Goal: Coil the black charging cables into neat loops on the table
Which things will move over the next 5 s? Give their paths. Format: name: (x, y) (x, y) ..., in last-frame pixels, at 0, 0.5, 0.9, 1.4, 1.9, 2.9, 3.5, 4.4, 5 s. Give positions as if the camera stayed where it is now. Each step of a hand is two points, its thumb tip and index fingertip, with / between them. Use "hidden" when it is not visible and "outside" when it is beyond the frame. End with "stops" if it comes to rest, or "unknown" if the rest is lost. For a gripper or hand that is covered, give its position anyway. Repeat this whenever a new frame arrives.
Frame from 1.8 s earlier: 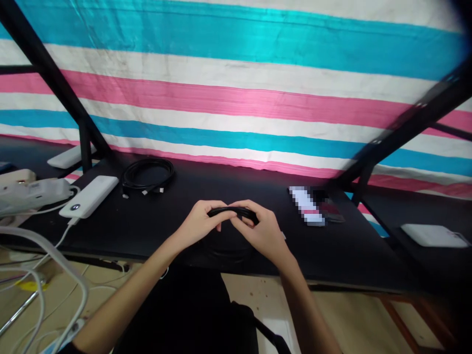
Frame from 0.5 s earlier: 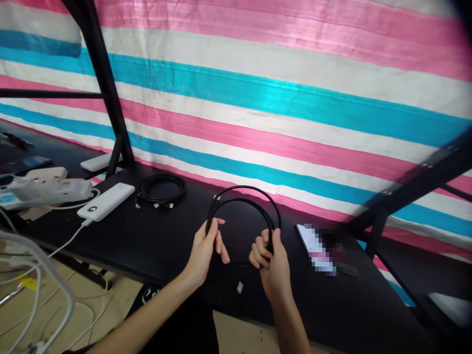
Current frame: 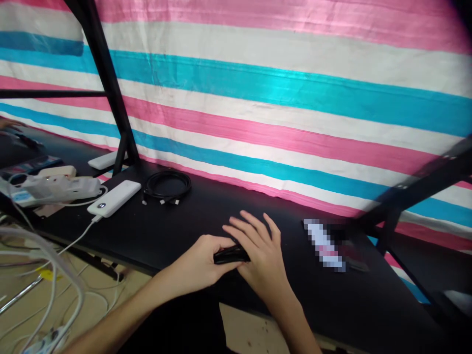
black coiled cable: (232, 258) (234, 262) (230, 268) (246, 287) (236, 297) (230, 307) (228, 308) (236, 277) (237, 297)
left hand: (243, 260)/(239, 267) (236, 245)/(237, 242) (226, 244)/(236, 222) (234, 260)/(241, 248) (221, 256)/(214, 269) (232, 281)/(236, 283) (233, 278)/(205, 313) (212, 246)/(197, 271) (216, 258)/(211, 286)
right hand: (240, 244)/(224, 228) (242, 236)/(252, 264) (238, 250)/(237, 238) (260, 273)/(255, 257) (264, 266)/(257, 258) (233, 297)/(233, 277) (238, 286)/(234, 288) (266, 266)/(248, 263) (262, 276)/(242, 267)

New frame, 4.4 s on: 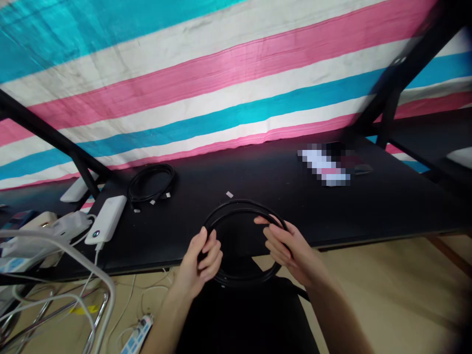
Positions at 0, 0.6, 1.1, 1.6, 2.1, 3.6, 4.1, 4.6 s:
black coiled cable: (243, 243) (250, 260) (229, 231) (219, 217) (227, 219) (263, 252) (262, 264) (264, 250)
left hand: (207, 227)/(204, 253) (215, 237)/(223, 261) (192, 235)/(182, 262) (200, 230)/(192, 264) (190, 221)/(195, 240) (228, 252)/(222, 264) (226, 232)/(199, 214) (225, 231)/(232, 231)
right hand: (268, 220)/(252, 223) (267, 231)/(246, 230) (275, 221)/(265, 205) (245, 226)/(244, 209) (267, 212)/(276, 196) unknown

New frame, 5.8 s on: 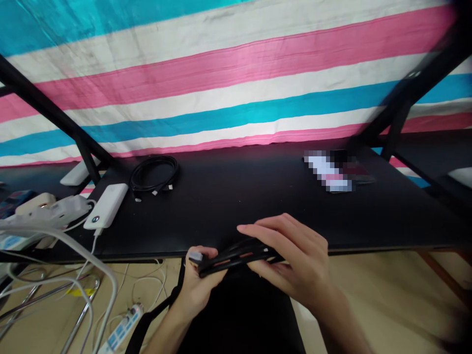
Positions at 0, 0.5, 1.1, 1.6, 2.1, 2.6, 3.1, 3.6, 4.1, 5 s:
black coiled cable: (240, 255) (239, 264) (241, 272) (247, 259) (246, 253) (235, 256) (234, 255) (231, 258) stops
left hand: (220, 265)/(210, 255) (204, 239)/(220, 266) (228, 227)/(229, 265) (253, 264)/(236, 289) (244, 255)/(234, 282) (237, 263)/(226, 284) (234, 275)/(228, 296) (223, 270)/(219, 290) (222, 266)/(218, 292) (210, 267)/(209, 268)
right hand: (248, 246)/(239, 230) (256, 248)/(241, 234) (256, 253)/(242, 255) (266, 252)/(252, 254) (261, 244)/(248, 254) (252, 245)/(247, 252) (264, 225)/(265, 237) (265, 231)/(268, 233) (270, 225)/(268, 239) (258, 239)/(250, 242)

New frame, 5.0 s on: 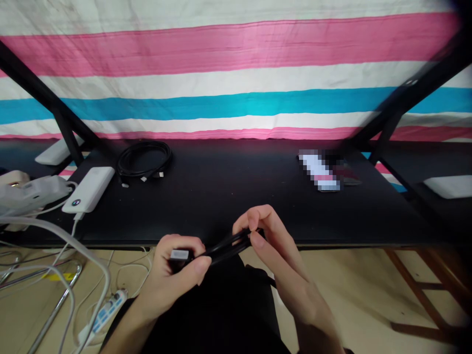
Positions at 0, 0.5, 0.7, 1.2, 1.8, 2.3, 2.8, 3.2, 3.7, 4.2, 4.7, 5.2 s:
black coiled cable: (221, 249) (225, 248) (224, 248) (219, 241) (201, 225) (200, 222) (200, 221) (198, 223) (197, 221) (203, 222) (192, 219) (213, 239)
left hand: (199, 256)/(197, 257) (210, 257)/(208, 267) (210, 258)/(208, 262) (188, 249)/(187, 247) (168, 228)/(168, 251) (176, 215)/(169, 244) (179, 217)/(175, 239) (178, 218)/(170, 243) (177, 213)/(172, 241) (182, 214)/(180, 236) (141, 210)/(147, 247) (176, 216)/(172, 249)
right hand: (250, 230)/(242, 233) (264, 210)/(244, 204) (266, 212)/(246, 206) (311, 198)/(293, 201) (273, 218)/(259, 209) (262, 222)/(252, 227) (260, 236)/(257, 246) (255, 237)/(254, 245) (259, 220)/(253, 232) (243, 233)/(217, 219) (246, 224)/(246, 200) (251, 216)/(241, 202)

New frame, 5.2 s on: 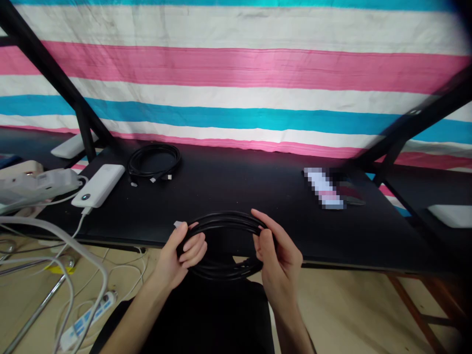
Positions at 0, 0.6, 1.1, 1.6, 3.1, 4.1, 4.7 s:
black coiled cable: (223, 246) (210, 249) (211, 250) (210, 249) (209, 251) (208, 225) (216, 161)
left hand: (190, 220)/(180, 252) (161, 228)/(151, 262) (160, 226)/(152, 258) (164, 227)/(153, 257) (159, 229)/(152, 258) (163, 202)/(161, 236) (183, 139)/(182, 171)
right hand: (261, 227)/(252, 212) (279, 222)/(274, 241) (280, 227)/(274, 240) (277, 236)/(273, 244) (272, 233)/(268, 250) (254, 193)/(246, 206) (242, 132)/(235, 138)

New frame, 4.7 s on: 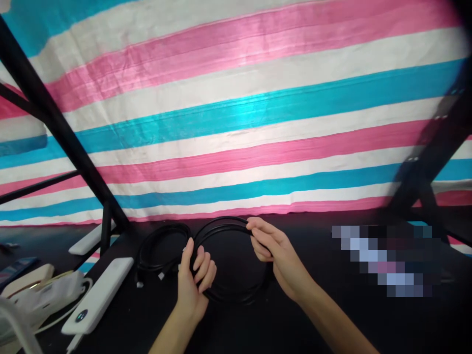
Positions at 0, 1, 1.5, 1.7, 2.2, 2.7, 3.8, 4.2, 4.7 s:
black coiled cable: (229, 260) (242, 267) (237, 289) (240, 280) (224, 262) (232, 249) (237, 289) (232, 295) (232, 285)
left hand: (193, 236)/(193, 271) (207, 241)/(212, 268) (216, 244)/(220, 267) (210, 241)/(221, 257) (209, 245)/(210, 255) (215, 246)/(216, 256) (225, 252)/(225, 241) (229, 263)/(229, 258) (222, 254)/(218, 263)

